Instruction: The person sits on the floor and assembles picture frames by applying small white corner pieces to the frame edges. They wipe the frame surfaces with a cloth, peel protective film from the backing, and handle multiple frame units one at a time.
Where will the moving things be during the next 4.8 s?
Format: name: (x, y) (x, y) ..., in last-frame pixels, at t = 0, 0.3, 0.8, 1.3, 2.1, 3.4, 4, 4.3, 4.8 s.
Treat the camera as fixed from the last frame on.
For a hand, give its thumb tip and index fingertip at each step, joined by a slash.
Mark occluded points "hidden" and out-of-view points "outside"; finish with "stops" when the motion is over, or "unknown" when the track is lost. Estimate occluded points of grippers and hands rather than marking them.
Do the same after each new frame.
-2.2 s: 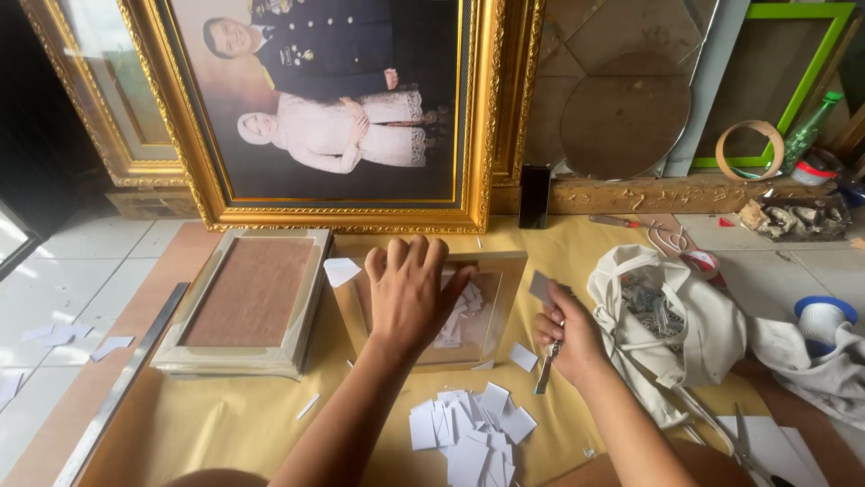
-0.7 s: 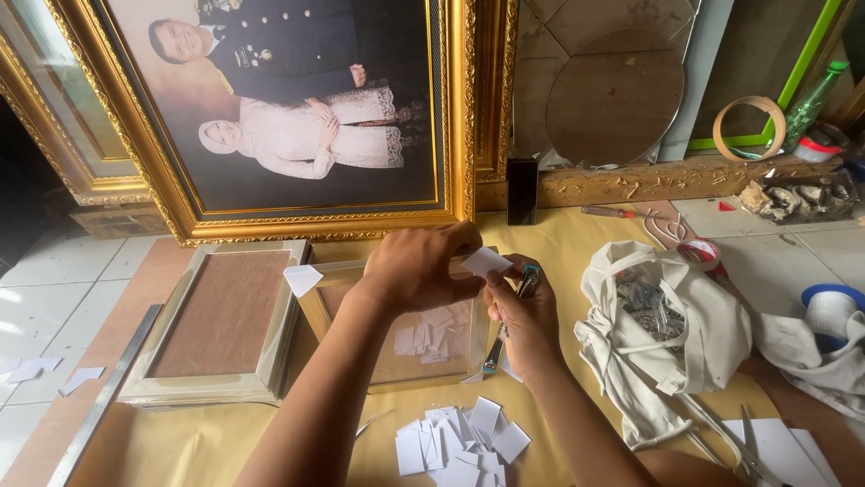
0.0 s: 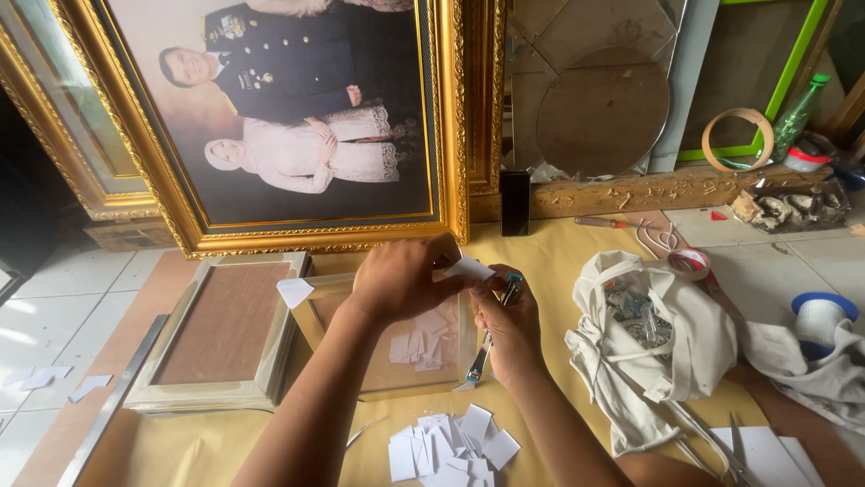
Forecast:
gold picture frame with white corners: (388, 331) (386, 333) (384, 330) (382, 322) (387, 341) (389, 444) (391, 473) (390, 474) (384, 468)
small white paper corner piece: (469, 271) (471, 267) (471, 263) (468, 261) (472, 286) (509, 414) hidden hidden hidden
metal stapler with blue tip: (495, 329) (498, 333) (483, 321) (475, 311) (511, 323) (521, 406) (519, 467) (514, 467) (510, 461)
left hand: (462, 281)/(450, 264) (461, 278)/(446, 263) (474, 265)/(443, 267) (467, 260)/(446, 266) (469, 294)/(477, 277) (496, 450)/(503, 435) outside/(507, 485) outside outside
right hand: (470, 281)/(485, 275) (481, 280)/(503, 288) (474, 317)/(486, 275) (467, 312)/(487, 263) (484, 298)/(486, 292) (518, 454)/(503, 395) outside/(505, 446) outside/(503, 457) outside/(498, 455)

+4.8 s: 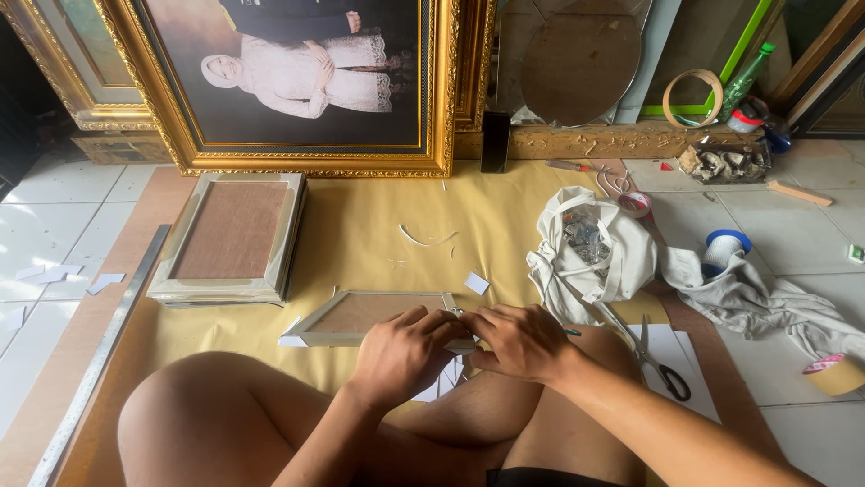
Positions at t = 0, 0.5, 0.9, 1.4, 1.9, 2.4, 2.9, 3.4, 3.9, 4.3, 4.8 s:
gold picture frame with white corners: (383, 321) (373, 262) (387, 251) (384, 239) (385, 237) (390, 241) (394, 244) (391, 243) (390, 237) (389, 241) (383, 255)
small white paper corner piece: hidden (460, 271) (457, 239) (459, 226) (460, 221) (457, 216) (457, 213) (455, 214) (461, 209) (460, 213) (458, 244)
metal stapler with blue tip: (473, 322) (486, 263) (493, 235) (494, 212) (490, 196) (494, 192) (490, 203) (479, 218) (484, 207) (513, 258) (475, 226)
left hand: (445, 334)/(458, 331) (443, 273)/(443, 263) (449, 241)/(441, 230) (449, 222)/(441, 219) (454, 215)/(445, 212) (459, 210)/(452, 203) (460, 208)/(462, 198) (455, 207)/(458, 199) (455, 203)/(455, 199) (453, 209)/(452, 202) (452, 245)/(449, 237)
right hand: (459, 359)/(465, 319) (457, 281)/(459, 252) (465, 249)/(470, 223) (471, 222)/(471, 222) (469, 219)/(473, 213) (466, 206)/(475, 207) (473, 208)/(477, 199) (464, 209)/(460, 197) (460, 209)/(461, 196) (482, 220)/(482, 215) (467, 253)/(457, 215)

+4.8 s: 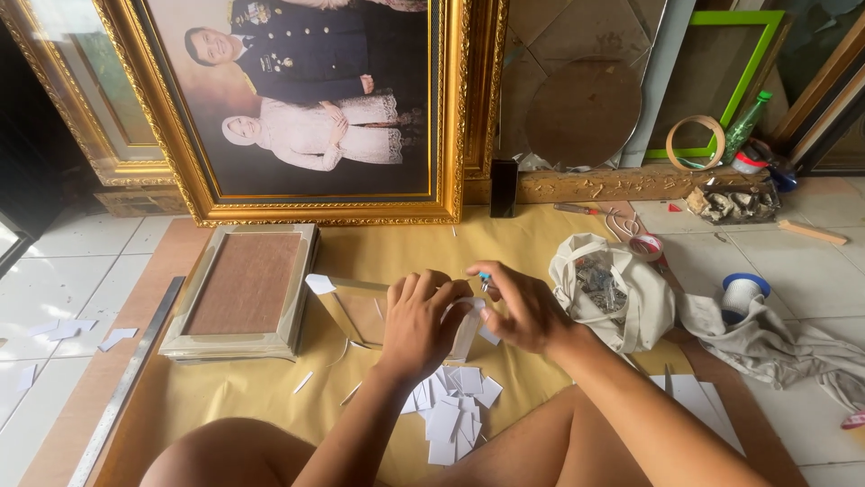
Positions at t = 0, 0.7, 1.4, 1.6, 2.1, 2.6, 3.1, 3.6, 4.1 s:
gold picture frame with white corners: (399, 318) (387, 351) (378, 381) (377, 384) (378, 386) (379, 375) (405, 315) (426, 281) (418, 303)
small white paper corner piece: (474, 306) (468, 362) (472, 404) (471, 411) (469, 415) (471, 394) (474, 297) (488, 214) (448, 226)
metal stapler with blue tip: (491, 287) (471, 351) (465, 403) (465, 413) (464, 415) (469, 396) (485, 324) (484, 305) (521, 292)
left hand: (468, 306)/(465, 298) (457, 364)/(459, 352) (446, 401)/(453, 388) (445, 410)/(439, 387) (442, 413)/(457, 380) (446, 388)/(462, 361) (386, 290)/(361, 258) (360, 277)/(352, 279) (378, 282)/(399, 285)
right hand: (484, 315)/(472, 274) (467, 374)/(452, 337) (463, 411)/(452, 381) (467, 414)/(447, 391) (464, 416)/(452, 395) (466, 396)/(452, 373) (463, 327)/(470, 313) (484, 288)/(491, 287) (517, 301)/(528, 286)

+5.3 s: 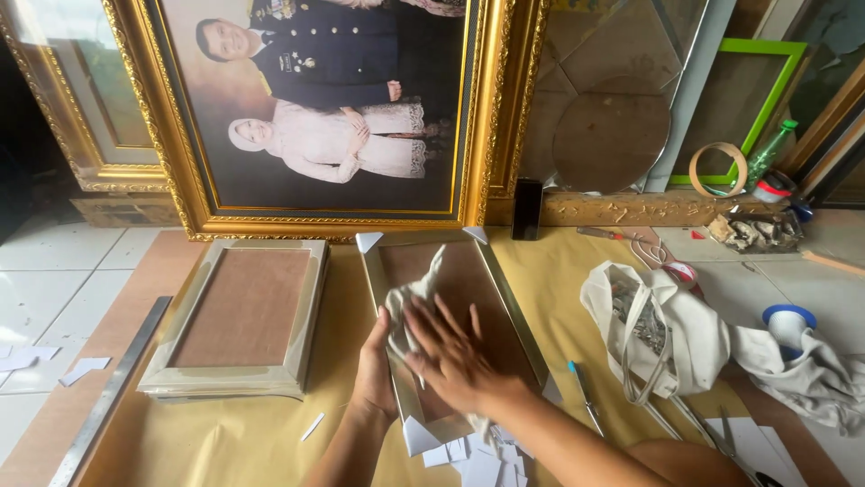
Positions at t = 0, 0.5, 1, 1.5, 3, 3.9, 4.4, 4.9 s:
gold picture frame with white corners: (453, 331) (432, 306) (461, 333) (451, 315) (435, 314) (412, 298) (398, 292) (407, 305)
small white paper corner piece: (476, 234) (455, 209) (499, 233) (478, 217) (455, 227) (440, 209) (408, 202) (406, 217)
off-white wiping cloth: (415, 311) (458, 295) (428, 238) (460, 252) (429, 281) (456, 275) (412, 313) (549, 340)
left hand: (384, 305)/(429, 305) (365, 289)/(406, 287) (397, 301)/(433, 302) (386, 294)/(420, 311) (386, 279)/(411, 284) (378, 267)/(401, 270) (342, 287)/(389, 285) (336, 282)/(367, 284)
right hand: (408, 350)/(405, 299) (439, 336)/(451, 289) (410, 233)/(419, 206) (438, 266)/(457, 239) (412, 311)/(424, 280) (446, 280)/(465, 258) (407, 353)/(404, 308) (566, 318)/(560, 311)

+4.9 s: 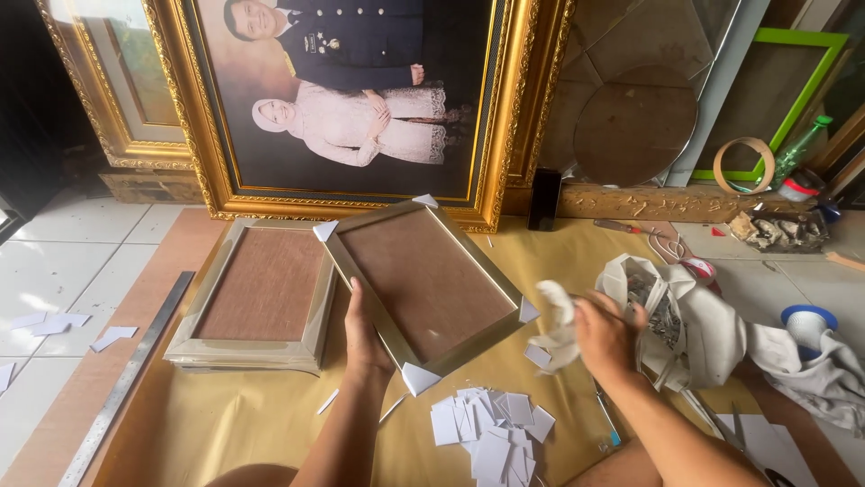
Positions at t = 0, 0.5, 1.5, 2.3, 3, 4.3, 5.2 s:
gold picture frame with white corners: (423, 287) (415, 278) (1, 472) outside outside outside outside
small white paper corner piece: (426, 200) (398, 192) hidden hidden hidden hidden hidden
off-white wiping cloth: (561, 329) (606, 353) stops
gold picture frame with film wrap: (259, 287) (259, 287) (259, 287) (259, 287) (259, 287) (257, 284) (283, 272)
left hand: (356, 261)/(385, 265) (352, 282)/(382, 269) outside outside outside (285, 334)/(271, 369) (296, 317)/(278, 328)
right hand: (578, 308)/(573, 301) (510, 299)/(477, 302) outside outside outside (297, 330)/(322, 331) (315, 316)/(355, 306)

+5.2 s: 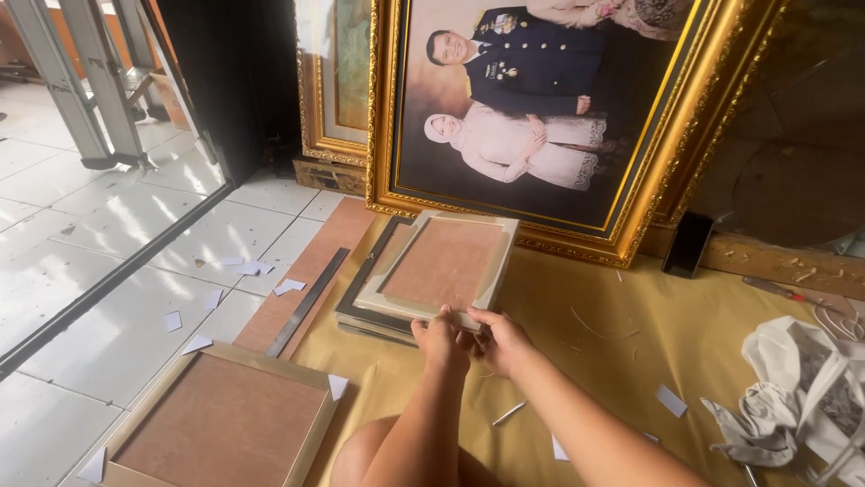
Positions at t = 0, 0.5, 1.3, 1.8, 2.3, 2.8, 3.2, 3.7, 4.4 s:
gold picture frame with film wrap: (441, 265) (591, 308) (597, 345) (593, 340) stops
clear protective film strip: (426, 313) (612, 353) (599, 389) (594, 387) (595, 392) (593, 392) (595, 391) (590, 378) (581, 354)
left hand: (447, 307)/(425, 314) (529, 326)/(520, 319) (524, 338)/(502, 326) (547, 398)/(554, 371) (543, 389)/(543, 386) (539, 373)/(536, 376) (532, 368)/(530, 371) (526, 360)/(523, 362) (509, 336)/(505, 340)
right hand: (465, 310)/(493, 311) (659, 345)/(653, 356) (647, 376)/(640, 394) (645, 383)/(627, 408) (657, 415)/(655, 397) (656, 416)/(653, 398) (659, 395)/(659, 393) (658, 385)/(660, 384) (668, 375)/(672, 368)

